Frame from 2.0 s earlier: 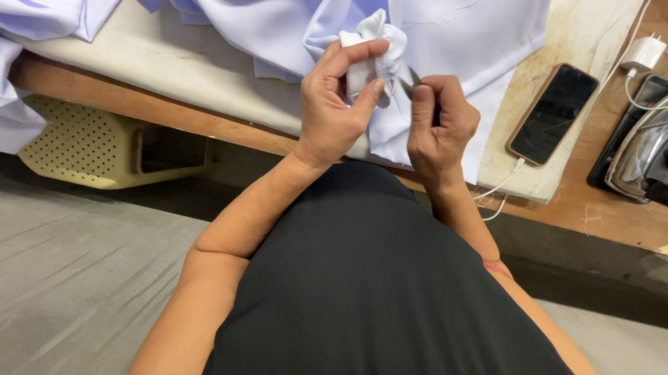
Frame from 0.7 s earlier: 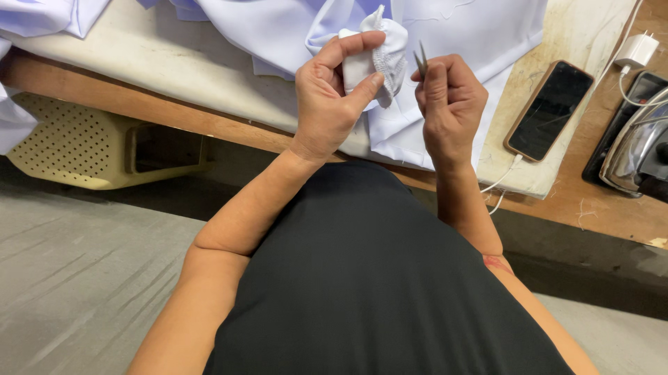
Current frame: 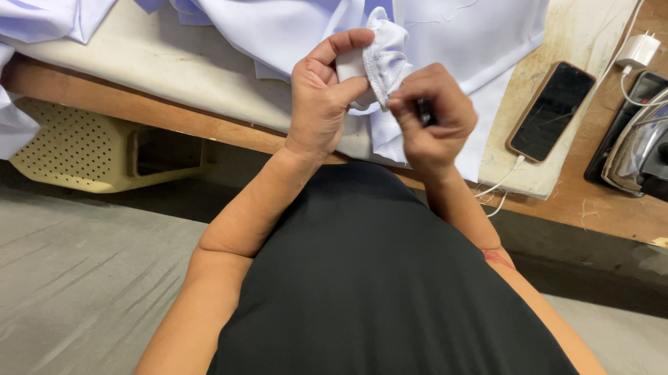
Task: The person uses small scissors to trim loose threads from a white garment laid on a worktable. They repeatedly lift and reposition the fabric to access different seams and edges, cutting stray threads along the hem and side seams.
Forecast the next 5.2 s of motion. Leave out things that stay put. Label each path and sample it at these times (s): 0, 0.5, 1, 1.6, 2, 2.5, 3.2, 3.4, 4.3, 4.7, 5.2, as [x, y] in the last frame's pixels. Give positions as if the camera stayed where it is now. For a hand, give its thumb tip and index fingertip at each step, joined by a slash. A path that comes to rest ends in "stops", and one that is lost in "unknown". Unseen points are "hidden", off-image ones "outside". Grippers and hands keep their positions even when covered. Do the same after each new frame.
small blue-handled thread scissors: [424, 109] [411, 102] [414, 103] [390, 103] [387, 97] [387, 96] [385, 96] [385, 96] [405, 94] [400, 100] [393, 103]
left hand: [368, 78]/[369, 35] [368, 73]/[363, 26] [372, 74]/[369, 26] [342, 51]/[343, 21] [344, 52]/[344, 20] [344, 52]/[345, 20] [345, 53]/[346, 20] [345, 52]/[345, 20] [344, 58]/[345, 26] [334, 51]/[336, 23] [337, 53]/[341, 20]
right hand: [382, 96]/[396, 96] [399, 99]/[407, 99] [403, 93]/[405, 102] [370, 96]/[393, 94] [369, 92]/[390, 95] [370, 91]/[392, 94] [369, 92]/[392, 92] [369, 90]/[391, 95] [385, 75]/[392, 75] [384, 98]/[397, 102] [375, 100]/[388, 106]

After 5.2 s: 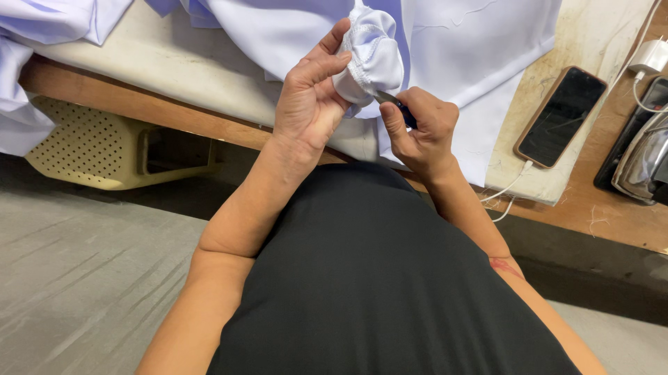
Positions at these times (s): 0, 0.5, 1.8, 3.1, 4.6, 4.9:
white long-sleeved garment: [391, 50] [389, 50] [389, 43] [370, 45] hidden [293, 31]
small blue-handled thread scissors: [399, 106] [399, 114] [431, 96] [430, 77] [401, 87] [288, 116]
left hand: [343, 56]/[348, 24] [343, 63]/[348, 27] [371, 104]/[380, 73] [372, 160]/[378, 130] unknown
right hand: [381, 103]/[393, 110] [381, 108]/[394, 117] [408, 76]/[416, 91] [407, 71]/[420, 71] [386, 83]/[375, 64] [288, 122]/[266, 102]

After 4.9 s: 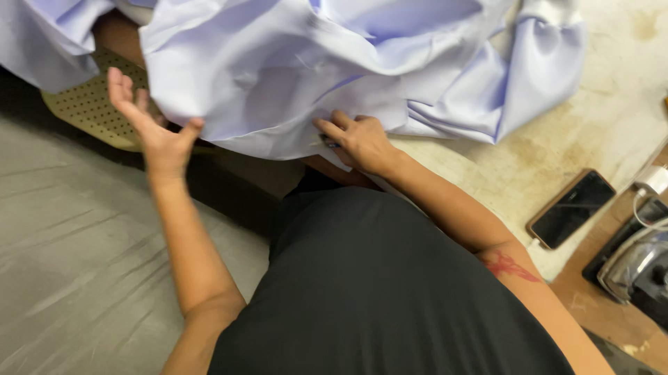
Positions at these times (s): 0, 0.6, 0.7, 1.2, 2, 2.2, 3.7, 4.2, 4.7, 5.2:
white long-sleeved garment: [355, 63] [366, 51] [370, 51] [346, 70] [390, 63] [389, 65] [423, 89] [432, 104] [416, 84] [412, 86]
small blue-handled thread scissors: [330, 141] [352, 85] [352, 86] [389, 83] [507, 18] [483, 38] hidden hidden [556, 108] [399, 148]
left hand: [208, 121]/[125, 74] [321, 59]/[312, 67] [326, 66]/[317, 74] [167, 65]/[77, 44] outside/[313, 10] [349, 60]/[329, 21] [302, 214]/[299, 219] [239, 199]/[240, 186] [250, 80]/[221, 50] [346, 180]/[350, 162]
right hand: [327, 145]/[314, 123] [338, 85]/[354, 76] [336, 82]/[353, 76] [369, 75]/[377, 72] [503, 12]/[515, 24] [470, 46]/[487, 25] outside/[665, 43] [645, 52]/[658, 39] [542, 105]/[526, 92] [391, 144]/[381, 140]

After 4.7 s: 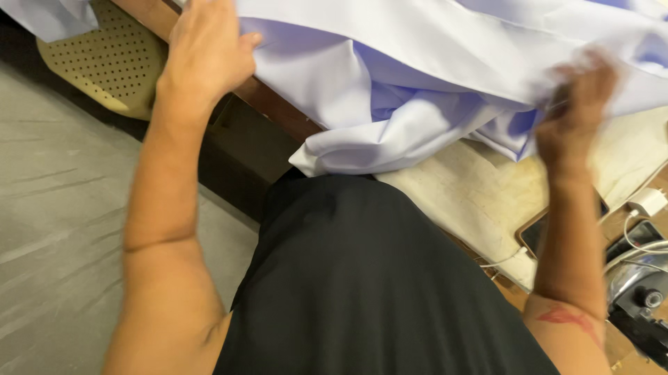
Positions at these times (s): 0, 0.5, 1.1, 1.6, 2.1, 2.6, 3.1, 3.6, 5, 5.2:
white long-sleeved garment: [417, 63] [414, 64] [410, 59] [409, 48] [405, 55] [391, 69] [388, 76] [363, 69] [368, 79] [368, 78]
small blue-handled thread scissors: [558, 99] [394, 126] [357, 158] [409, 133] [436, 129] [459, 111] [468, 120] [458, 133] [463, 136] [448, 145]
left hand: [246, 38]/[217, 2] [337, 154]/[343, 137] [348, 87]/[367, 96] [396, 146]/[383, 84] [358, 112]/[366, 104] [387, 122]/[401, 124] [365, 87]/[390, 96] [409, 154]/[417, 88] [418, 138]/[419, 130] [415, 139]/[417, 130]
right hand: [545, 96]/[529, 80] [386, 121]/[375, 115] [343, 159]/[366, 130] [385, 131]/[387, 131] [437, 116]/[415, 119] [459, 103]/[437, 106] [451, 108]/[433, 109] [425, 125]/[435, 128] [462, 137]/[447, 151] [431, 139]/[433, 145]

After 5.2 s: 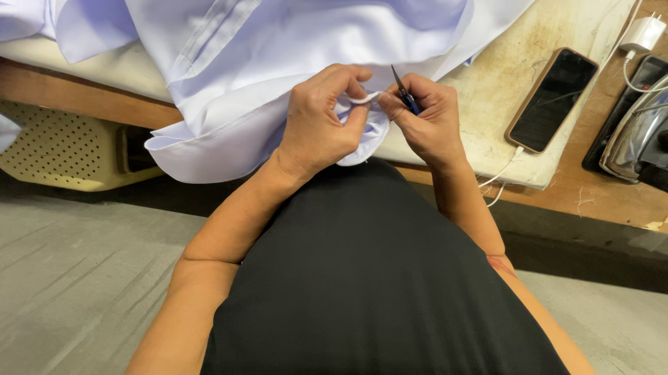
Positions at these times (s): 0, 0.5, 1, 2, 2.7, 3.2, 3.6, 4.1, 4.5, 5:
small blue-handled thread scissors: [405, 94] [408, 95] [411, 96] [406, 91] [443, 78] [389, 112] [409, 100] [419, 91] [414, 111] [474, 80]
left hand: [365, 102]/[363, 92] [373, 91]/[366, 60] [377, 87]/[367, 58] [375, 87]/[365, 64] [374, 86]/[376, 72] [371, 89]/[357, 89] [372, 86]/[372, 78] [384, 78]/[384, 97] [393, 78]/[390, 94] [398, 76]/[393, 90]
right hand: [384, 94]/[390, 100] [432, 82]/[422, 106] [412, 93]/[406, 119] [400, 92]/[400, 107] [416, 76]/[414, 84] [391, 108]/[389, 124] [402, 103]/[398, 111] [394, 98]/[393, 95] [400, 100]/[408, 94] [456, 91]/[452, 84]

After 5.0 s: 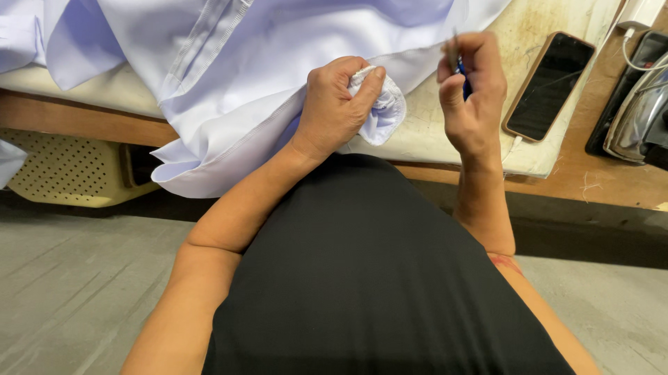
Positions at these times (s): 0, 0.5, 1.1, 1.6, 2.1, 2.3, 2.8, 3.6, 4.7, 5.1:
small blue-handled thread scissors: [459, 68] [418, 112] [411, 99] [440, 70] [426, 87] [429, 77] [415, 89] [413, 87] [418, 91] [433, 45]
left hand: [383, 71]/[380, 85] [384, 70]/[379, 85] [383, 71]/[383, 87] [381, 69]/[380, 88] [375, 57]/[378, 75] [374, 58]/[385, 78] [377, 66]/[384, 73] [375, 57]/[380, 73] [373, 59]/[383, 77] [389, 88]/[390, 83]
right hand: [441, 80]/[438, 74] [403, 106]/[417, 118] [396, 95]/[405, 107] [423, 78]/[416, 92] [409, 83]/[409, 79] [399, 91]/[396, 89] [390, 78]/[399, 74] [394, 83]/[411, 89] [398, 77]/[406, 88] [408, 40]/[410, 51]

